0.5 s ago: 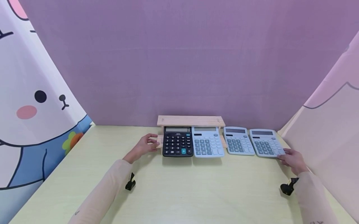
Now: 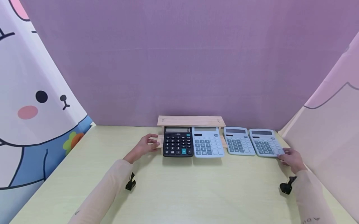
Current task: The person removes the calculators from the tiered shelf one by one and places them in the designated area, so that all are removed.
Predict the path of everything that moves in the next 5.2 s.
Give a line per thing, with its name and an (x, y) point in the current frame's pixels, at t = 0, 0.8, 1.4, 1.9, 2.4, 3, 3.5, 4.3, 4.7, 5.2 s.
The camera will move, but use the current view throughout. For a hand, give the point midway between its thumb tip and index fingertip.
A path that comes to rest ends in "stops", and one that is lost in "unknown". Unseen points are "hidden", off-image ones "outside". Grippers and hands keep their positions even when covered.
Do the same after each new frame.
right hand: (281, 154) (280, 153) (280, 153) (281, 153) (275, 149) (260, 148) (247, 150) (230, 154) (224, 154) (221, 152)

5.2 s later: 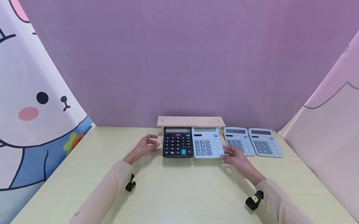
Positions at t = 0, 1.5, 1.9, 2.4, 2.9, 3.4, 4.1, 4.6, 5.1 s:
light blue calculator: (208, 142) (208, 144) (209, 144) (209, 145) (209, 144) (215, 146) (228, 147) (237, 149) (245, 153)
right hand: (221, 153) (222, 153) (223, 154) (223, 155) (224, 155) (229, 157) (242, 159) (253, 162) (262, 166)

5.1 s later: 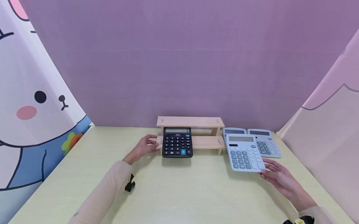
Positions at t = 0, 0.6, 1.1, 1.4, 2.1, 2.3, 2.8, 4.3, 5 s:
light blue calculator: (245, 153) (247, 159) (247, 163) stops
right hand: (261, 166) (265, 172) (264, 175) (264, 175) (264, 177) (264, 177) (265, 176) (266, 178) (265, 171)

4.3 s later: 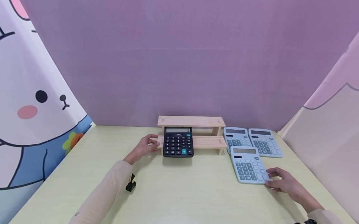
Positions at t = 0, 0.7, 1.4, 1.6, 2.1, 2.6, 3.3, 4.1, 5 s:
right hand: (267, 178) (266, 171) (245, 165) (238, 164) (223, 163) (208, 162) (195, 156) (190, 152) (190, 152)

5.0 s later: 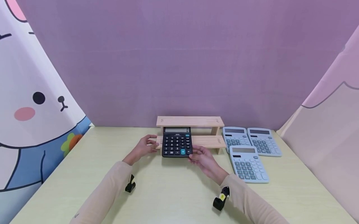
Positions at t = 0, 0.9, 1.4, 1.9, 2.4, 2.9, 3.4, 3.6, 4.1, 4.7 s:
black calculator: (177, 142) (178, 144) (178, 145) (179, 146) (179, 146) (185, 146) (193, 148) (197, 149) (208, 151) (224, 152)
right hand: (189, 152) (191, 155) (192, 155) (192, 156) (193, 156) (199, 158) (207, 159) (212, 160) (223, 162) (240, 164)

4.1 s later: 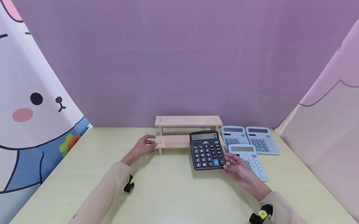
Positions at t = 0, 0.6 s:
black calculator: (207, 150) (223, 151)
right hand: (222, 161) (239, 162)

